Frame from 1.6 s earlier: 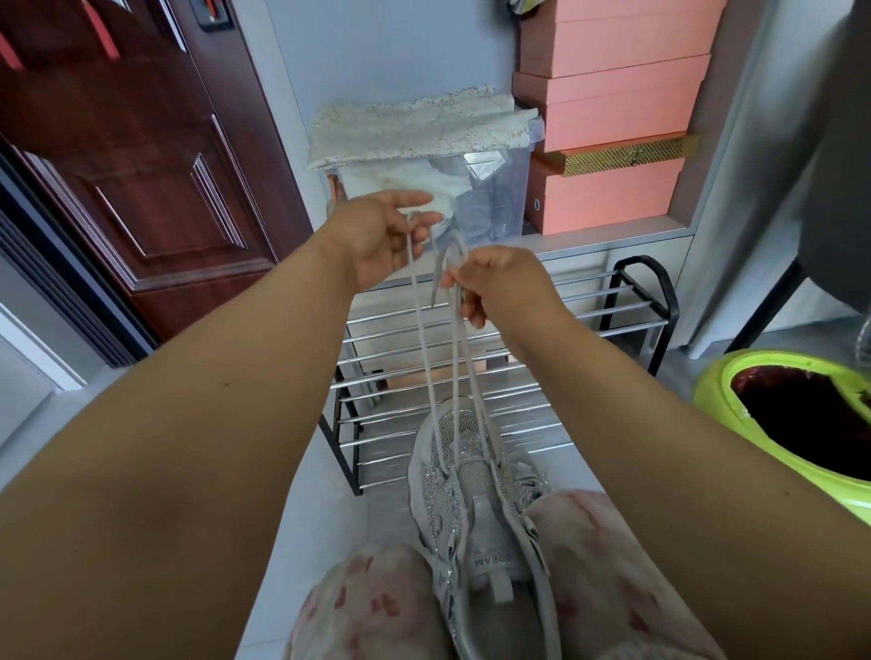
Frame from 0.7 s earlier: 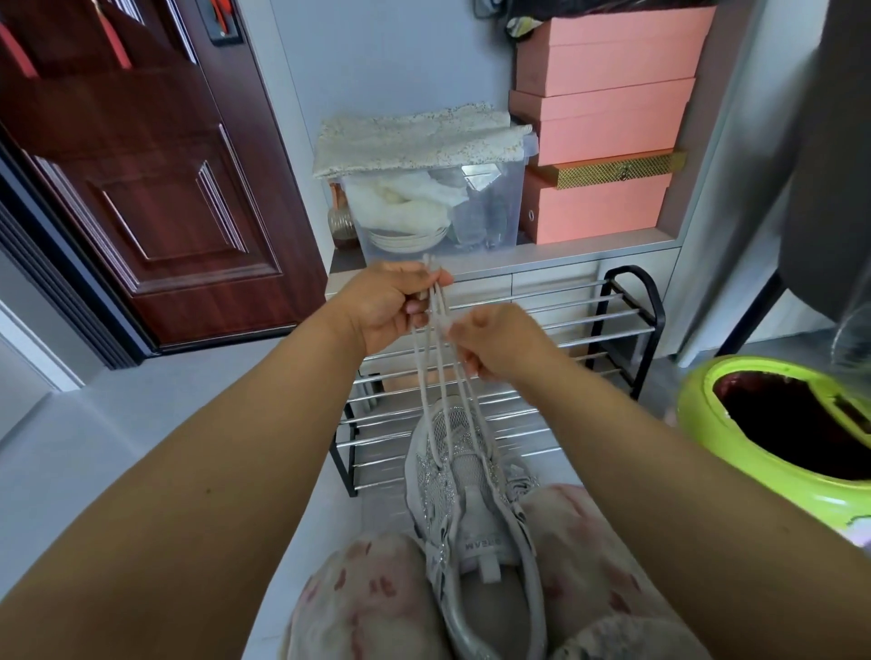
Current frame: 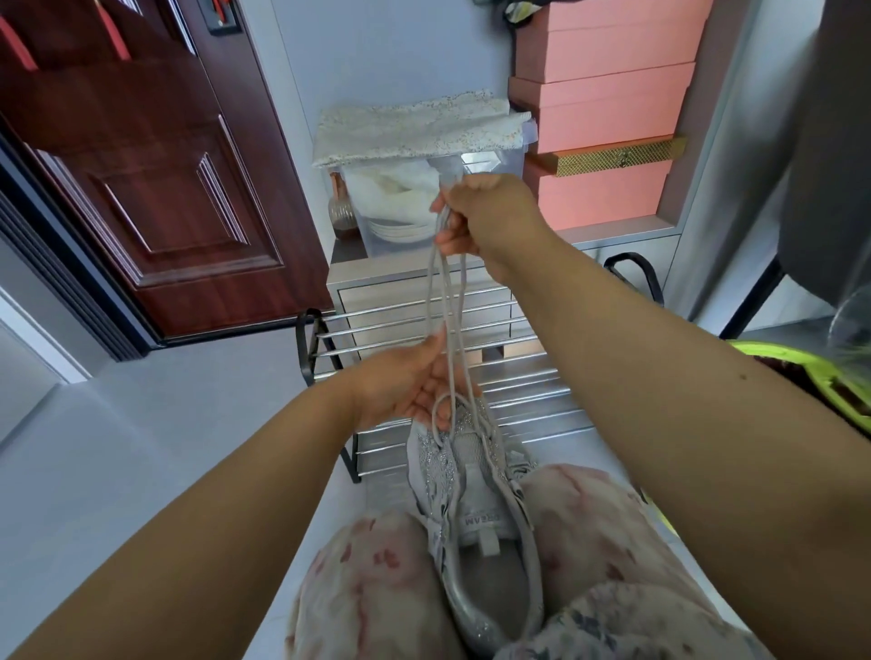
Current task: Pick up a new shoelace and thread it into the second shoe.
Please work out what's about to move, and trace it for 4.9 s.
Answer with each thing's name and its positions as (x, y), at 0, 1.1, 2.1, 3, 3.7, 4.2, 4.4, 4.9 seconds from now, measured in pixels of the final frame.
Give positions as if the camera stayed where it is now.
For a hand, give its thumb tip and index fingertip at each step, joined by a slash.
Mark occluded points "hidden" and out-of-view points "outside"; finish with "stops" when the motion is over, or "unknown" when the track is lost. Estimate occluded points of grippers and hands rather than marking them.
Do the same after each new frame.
white shoelace: (449, 306) (481, 329) (426, 351) (421, 443) (431, 445) (434, 445) (433, 444) (427, 408)
left hand: (445, 329)/(479, 400) (402, 287)/(370, 255) (391, 436)/(400, 437) (425, 449)/(432, 462) (435, 460)/(423, 474) (441, 453)/(436, 478) (440, 455)/(438, 477) (395, 332)/(406, 332)
right hand: (446, 190)/(437, 211) (430, 199)/(432, 237) (442, 284)/(456, 278) (432, 458)/(444, 462) (444, 514)/(448, 471) (470, 479)/(451, 470) (453, 473)/(453, 484) (457, 452)/(465, 463)

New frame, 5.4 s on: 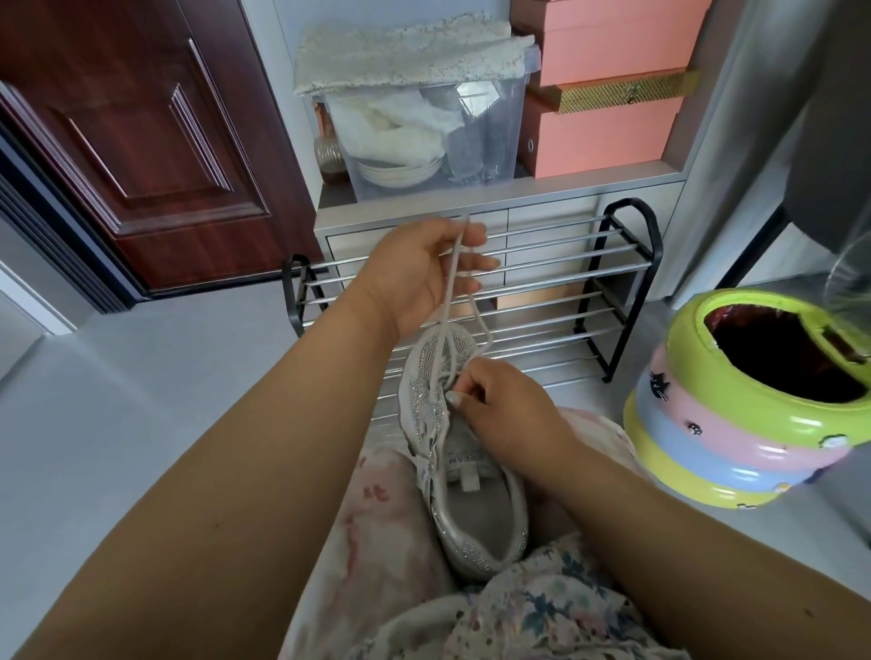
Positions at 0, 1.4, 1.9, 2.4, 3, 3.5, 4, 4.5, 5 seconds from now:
white shoelace: (445, 320) (452, 376) (448, 389) (469, 374) (468, 399) (498, 424) (487, 389) (518, 409) (497, 389)
left hand: (464, 228)/(482, 242) (370, 318)/(365, 333) (393, 342)/(390, 346) (421, 383)/(424, 383) (432, 398)/(433, 388) (465, 347)/(455, 362) (489, 254)/(505, 278) (522, 322)/(517, 331) (498, 295)/(508, 323)
right hand: (447, 389)/(458, 400) (524, 308)/(524, 330) (486, 399)/(510, 401) (563, 281)/(571, 308) (538, 388)/(569, 407) (527, 407)/(521, 402) (522, 334)/(535, 357) (545, 283)/(536, 313) (497, 360)/(502, 366)

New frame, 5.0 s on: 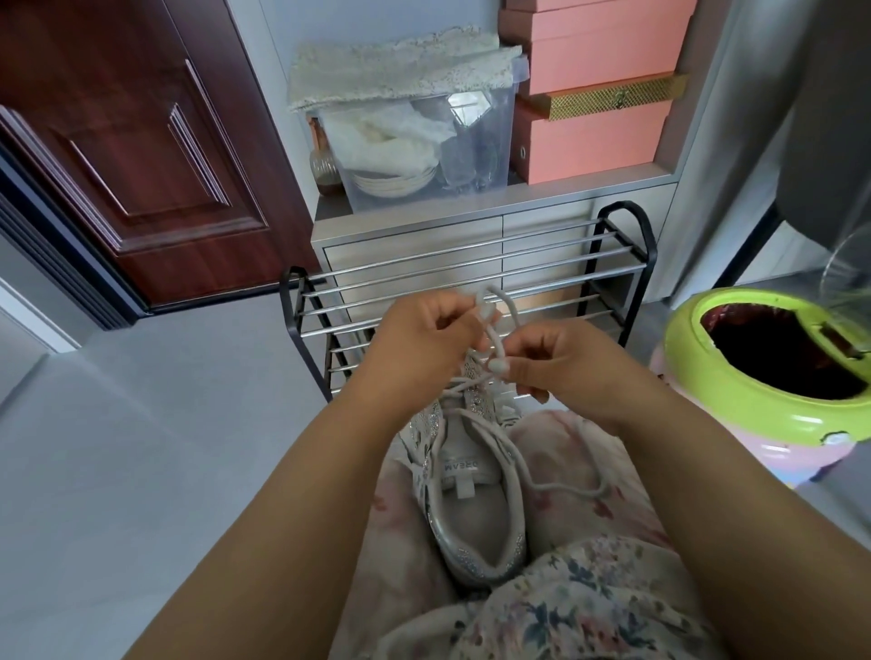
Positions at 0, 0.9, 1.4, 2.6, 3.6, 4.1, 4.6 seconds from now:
white shoelace: (490, 395) (486, 405) (483, 393) (484, 399) (437, 417) (419, 410) (468, 406)
left hand: (487, 302)/(498, 329) (468, 416)/(480, 416) (454, 362)/(475, 395) (473, 403)/(474, 421) (448, 429)/(450, 438) (371, 425)/(355, 441) (457, 396)/(448, 424)
right hand: (490, 366)/(495, 371) (488, 394)/(490, 377) (455, 389)/(472, 390) (503, 432)/(492, 382) (428, 438)/(425, 422) (497, 439)/(500, 392) (501, 456)/(508, 413)

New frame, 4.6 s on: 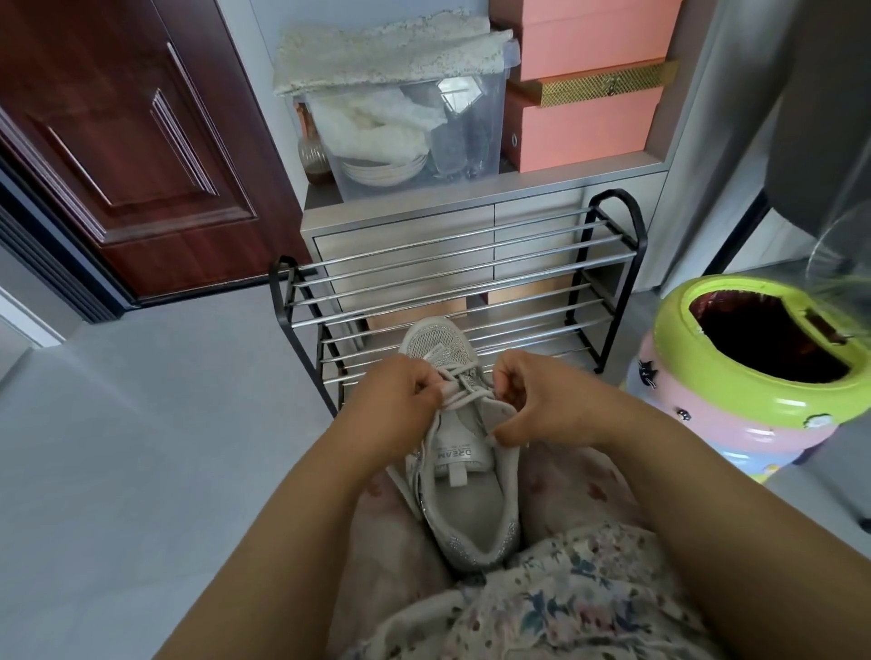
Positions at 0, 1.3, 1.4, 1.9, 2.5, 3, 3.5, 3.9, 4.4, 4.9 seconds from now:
white shoelace: (460, 392) (463, 390) (464, 389) (410, 376) (420, 374) (379, 348) (398, 357) (405, 390) stops
left hand: (449, 382)/(440, 410) (459, 377)/(428, 402) (445, 371)/(429, 405) (306, 325)/(284, 367) (330, 331)/(342, 341) (326, 253)/(350, 248) (402, 381)/(413, 378) (412, 409)/(408, 397) (422, 408)/(423, 410) (422, 401)/(426, 410)
right hand: (493, 441)/(499, 399) (492, 445)/(497, 409) (490, 443)/(500, 410) (495, 439)/(505, 411) (476, 417)/(509, 403) (385, 405)/(407, 412) (403, 330)/(403, 341) (443, 426)/(443, 412) (426, 427)/(420, 406) (432, 411)/(429, 409)

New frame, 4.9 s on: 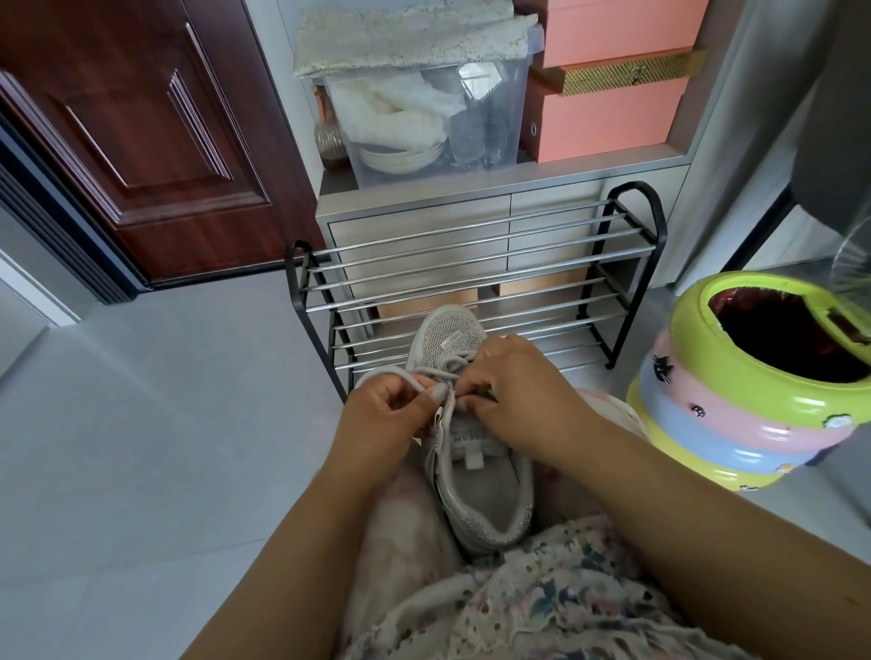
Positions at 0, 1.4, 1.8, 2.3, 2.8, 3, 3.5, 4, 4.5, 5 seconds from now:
white shoelace: (429, 373) (442, 382) (458, 381) (471, 384) (488, 377) (495, 389) (490, 425) (512, 421) (508, 392) (488, 378)
left hand: (440, 386)/(444, 395) (345, 350)/(355, 378) (370, 359)/(357, 387) (401, 367)/(403, 375) (476, 432)/(451, 380) (442, 426)/(445, 381) (444, 422)/(449, 386) (487, 365)/(496, 377) (497, 321)/(512, 338) (419, 249)/(447, 259)
right hand: (450, 396)/(447, 395) (486, 372)/(539, 388) (533, 292)/(542, 326) (512, 334)/(546, 342) (524, 305)/(527, 366) (553, 269)/(582, 321) (503, 369)/(523, 374) (499, 326)/(485, 336) (509, 300)/(499, 286) (505, 378)/(520, 392)

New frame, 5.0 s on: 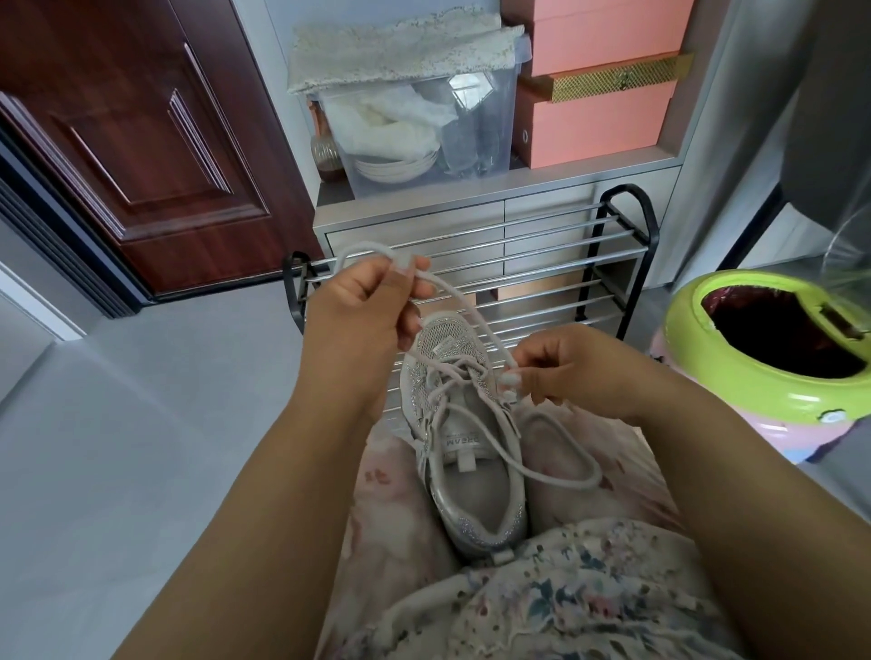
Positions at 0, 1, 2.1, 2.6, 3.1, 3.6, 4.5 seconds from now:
left hand: (406, 258)/(433, 267) (476, 406)/(492, 401) (481, 385)/(481, 408) (423, 326)/(431, 336) (464, 373)/(455, 371) (408, 304)/(417, 332) (425, 324)/(438, 354)
right hand: (495, 381)/(509, 395) (475, 377)/(486, 371) (491, 423)/(471, 382) (498, 423)/(491, 382) (489, 420)/(496, 373) (489, 419)/(495, 376) (485, 420)/(484, 386)

